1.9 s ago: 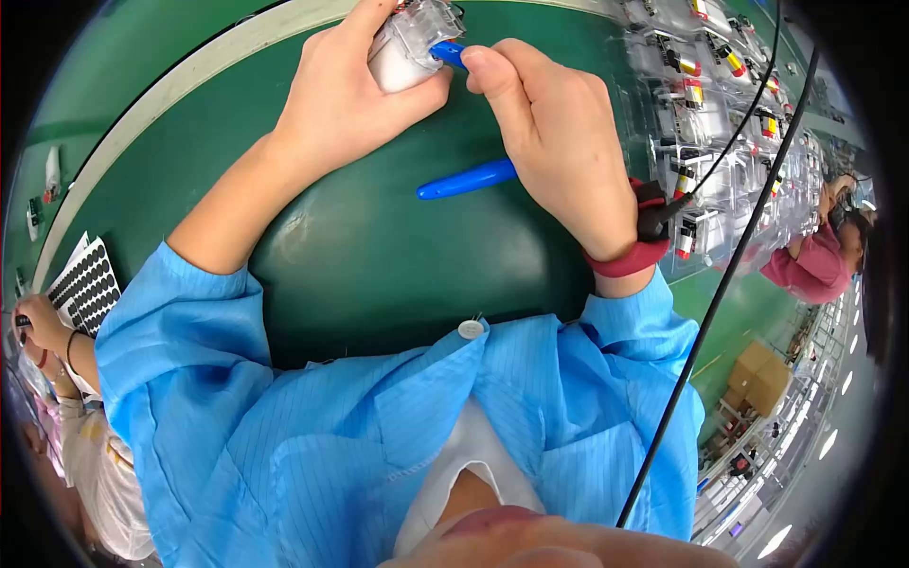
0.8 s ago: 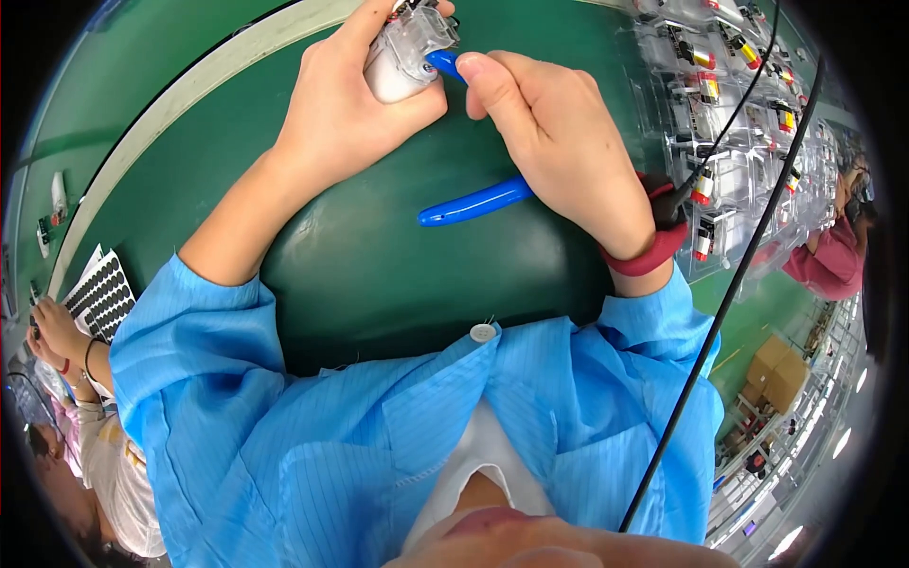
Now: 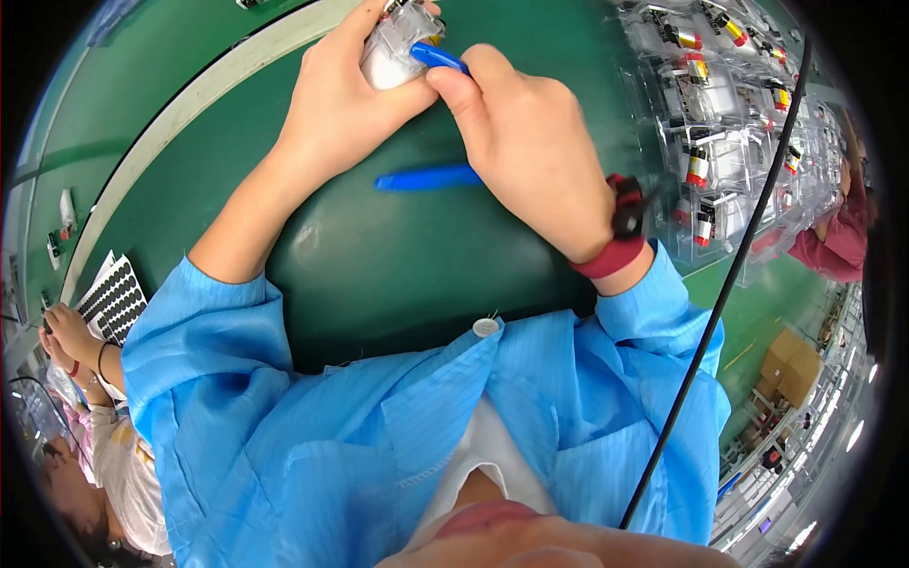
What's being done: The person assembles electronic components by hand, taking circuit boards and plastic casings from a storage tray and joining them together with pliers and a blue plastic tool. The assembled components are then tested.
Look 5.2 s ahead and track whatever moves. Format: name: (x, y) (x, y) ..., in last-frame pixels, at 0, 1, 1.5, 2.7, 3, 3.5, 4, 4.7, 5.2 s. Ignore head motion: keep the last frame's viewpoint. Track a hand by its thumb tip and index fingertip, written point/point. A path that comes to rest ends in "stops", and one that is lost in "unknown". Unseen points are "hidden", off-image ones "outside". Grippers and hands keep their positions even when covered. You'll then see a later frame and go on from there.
blue-handled cutting pliers: (452, 139) (456, 150) (448, 142) (458, 149) (437, 182) (454, 179) stops
clear and white casing with circuit board: (401, 44) (380, 40) (374, 31) (122, 97) (104, 123) (79, 170) stops
clear and white casing with circuit board: hidden (221, 11) (221, 11) (221, 11) (221, 11) (351, 15) (402, 46) (381, 40) (386, 39)
left hand: (439, 80)/(425, 17) (404, 84)/(417, 18) (410, 81)/(421, 11) (142, 99)/(132, 85) (185, 43)/(150, 42) (347, 24)/outside (417, 88)/(395, 18) (418, 82)/(351, 19) (417, 60)/(348, 33)
right hand: (442, 76)/(491, 91) (430, 68)/(462, 95) (421, 76)/(470, 91) (414, 129)/(438, 126) (395, 152)/(405, 124) (387, 52)/(395, 7) (415, 43)/(429, 9) (418, 39)/(429, 5) (424, 48)/outside

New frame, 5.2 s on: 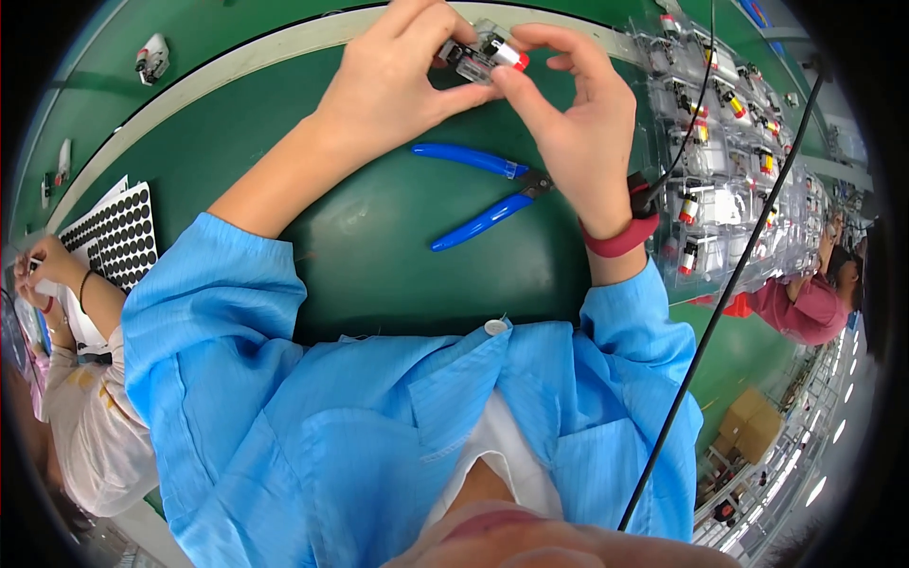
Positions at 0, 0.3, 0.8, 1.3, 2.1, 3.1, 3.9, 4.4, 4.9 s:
clear and white casing with circuit board: (479, 57) (480, 60) (486, 57) (479, 91) (459, 95) (460, 59) outside stops
clear and white casing with circuit board: hidden hidden hidden outside outside outside outside (195, 4) outside
clear and white casing with circuit board: hidden hidden hidden hidden hidden hidden outside outside (801, 122)
left hand: (506, 81)/(470, 42) (508, 76)/(472, 39) (495, 83)/(467, 43) (501, 71)/(477, 36) (468, 90)/(483, 31) (464, 97)/(470, 43) (185, 6)/outside (191, 16)/(181, 4) outside
right hand: (503, 74)/(518, 36) (505, 71)/(526, 16) (518, 74)/(528, 31) (524, 61)/(528, 45) (514, 76)/(521, 69) (529, 64)/(533, 52) (462, 78)/(477, 76) outside (793, 98)/(803, 115)

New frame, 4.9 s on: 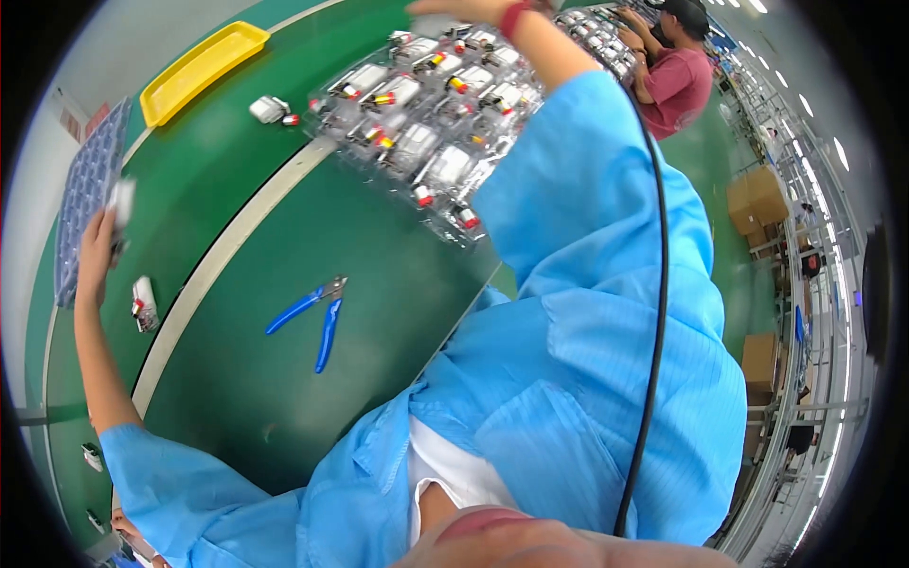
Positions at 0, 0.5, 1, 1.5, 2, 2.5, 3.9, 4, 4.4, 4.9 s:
clear and white casing with circuit board: (433, 24) (501, 58) (548, 88) (557, 85) (548, 60) (533, 66) hidden hidden hidden hidden
clear and white casing with circuit board: (270, 109) (270, 109) (270, 109) (270, 109) (270, 109) (240, 136) (279, 241) (277, 245) (262, 255) (269, 259)
left hand: (111, 217)/(114, 216) (530, 38)/(519, 25) (528, 68)/(516, 57) (491, 83)/(487, 72) (197, 123)/(213, 90) (207, 159)/(239, 121) (289, 249)/(286, 221) (291, 251)/(289, 225) (273, 267)/(276, 241) (266, 249)/(288, 243)
right hand: (418, 16)/(446, 7) (539, 86)/(558, 88) (543, 93)/(549, 85) (542, 80)/(550, 68) (546, 59)/(551, 51) (562, 70)/(558, 59) (311, 227)/(297, 225) (292, 227)/(276, 226) (283, 252)/(267, 247) (293, 251)/(272, 242)

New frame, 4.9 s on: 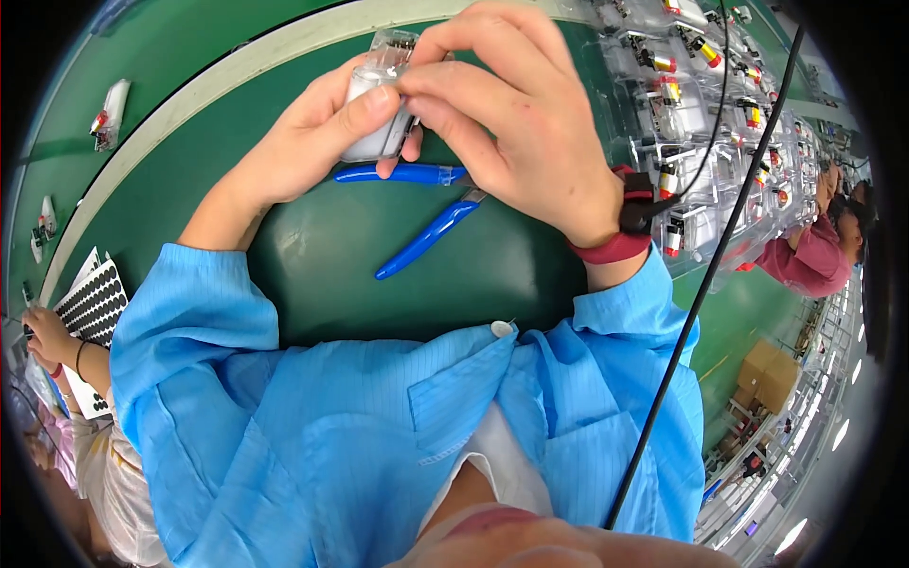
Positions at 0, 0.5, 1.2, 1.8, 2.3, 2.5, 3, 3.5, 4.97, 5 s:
clear and white casing with circuit board: (379, 97) (398, 74) (408, 107) (407, 107) (408, 101) (411, 91) (402, 84) (400, 112) (419, 104) (420, 104)
left hand: (392, 86)/(427, 95) (429, 116)/(436, 8) (422, 144)/(453, 55) (403, 143)/(432, 58) (410, 139)/(443, 39) (405, 131)/(434, 29) (414, 120)/(427, 25) (408, 142)/(437, 49) (419, 135)/(445, 44) (421, 134)/(445, 43)
right hand: (438, 126)/(416, 87) (459, 121)/(442, 88) (435, 110)/(432, 83) (458, 113)/(440, 97) (448, 112)/(434, 102) (448, 117)/(435, 108) (425, 117)/(405, 101) (446, 114)/(428, 103) (445, 124)/(420, 106) (442, 125)/(418, 108)

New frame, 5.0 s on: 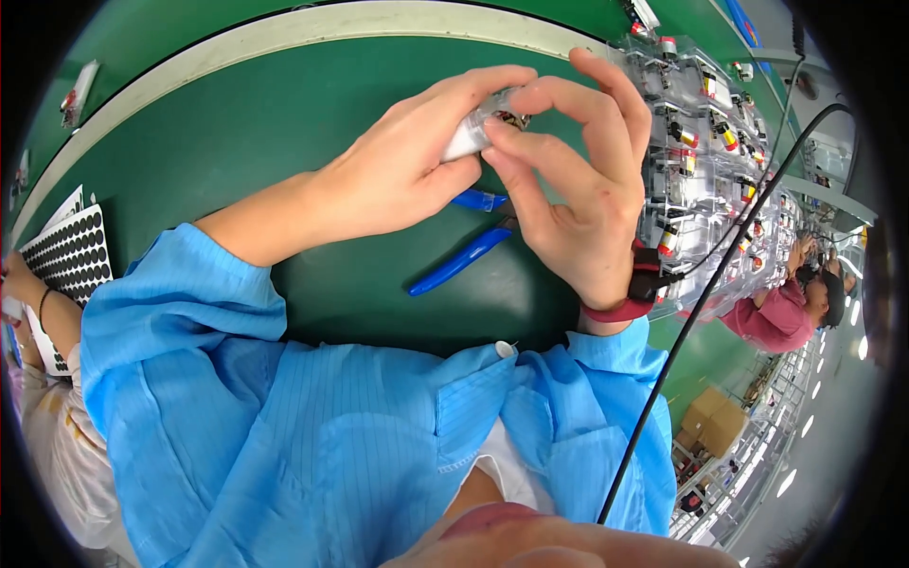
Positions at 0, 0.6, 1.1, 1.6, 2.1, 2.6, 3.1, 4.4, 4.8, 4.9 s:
blue-handled cutting pliers: (474, 227) (474, 227) (474, 227) (446, 250) (504, 165) (488, 169) (489, 178) (487, 178) (487, 176) (471, 176)
clear and white casing with circuit board: (480, 125) (472, 87) (479, 108) (440, 55) (448, 77) (458, 86) (451, 82) stops
left hand: (472, 153)/(521, 77) (467, 126)/(498, 21) (456, 128)/(505, 44) (467, 90)/outside (453, 109)/(491, 56) (463, 117)/(460, 47) (449, 136)/(456, 70) (465, 113)/(474, 64) (460, 113)/(469, 61) (462, 133)/(476, 72)
right hand: (501, 152)/(495, 134) (504, 132)/(487, 102) (516, 149)/(485, 121) (438, 235)/(438, 197) (507, 95)/(503, 120) (483, 121)/(522, 138) (488, 112)/(515, 149) (493, 114)/(497, 137) (477, 105)/(492, 138) (458, 118)/(494, 140)

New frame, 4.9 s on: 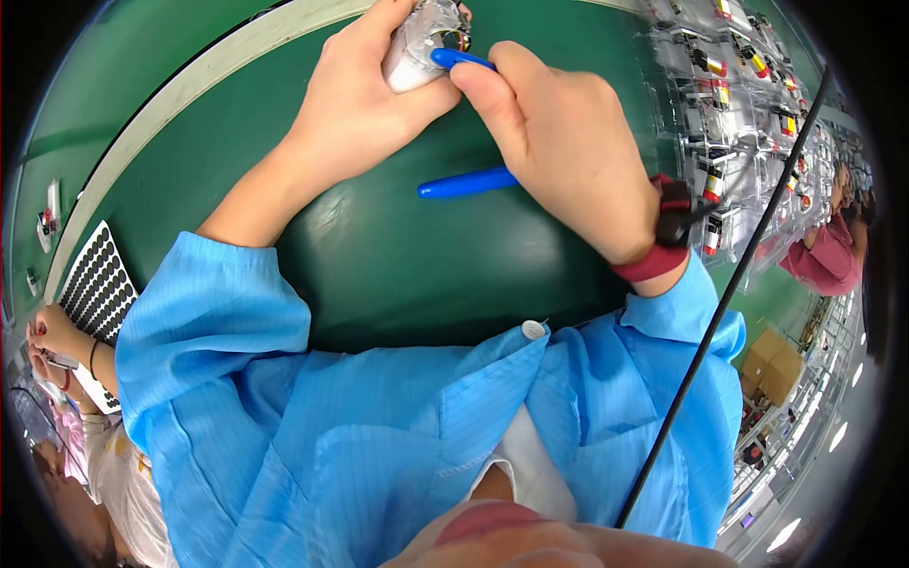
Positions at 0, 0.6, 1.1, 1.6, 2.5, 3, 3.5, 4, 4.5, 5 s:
blue-handled cutting pliers: (483, 145) (483, 158) (475, 153) (451, 130) (437, 174) (497, 178) stops
clear and white casing with circuit board: (425, 44) (418, 45) (399, 49) (426, 46) outside outside stops
clear and white casing with circuit board: hidden hidden hidden hidden hidden hidden (649, 91) (473, 34) (501, 68) (526, 59)
left hand: (458, 102)/(452, 30) (427, 98)/(426, 44) (406, 96)/(448, 69) (427, 103)/(456, 47) outside outside (603, 186)/outside (468, 80)/(512, 30) (522, 88)/(525, 38) (531, 102)/(541, 13)
right hand: (450, 86)/(500, 101) (435, 65)/(481, 97) (453, 26)/(440, 98) (431, 69)/(469, 70) (413, 144)/(442, 130) (795, 97)/(802, 77) (735, 77)/(711, 46) (556, 67)/(535, 5) (545, 124)/(551, 82) (590, 105)/(615, 80)

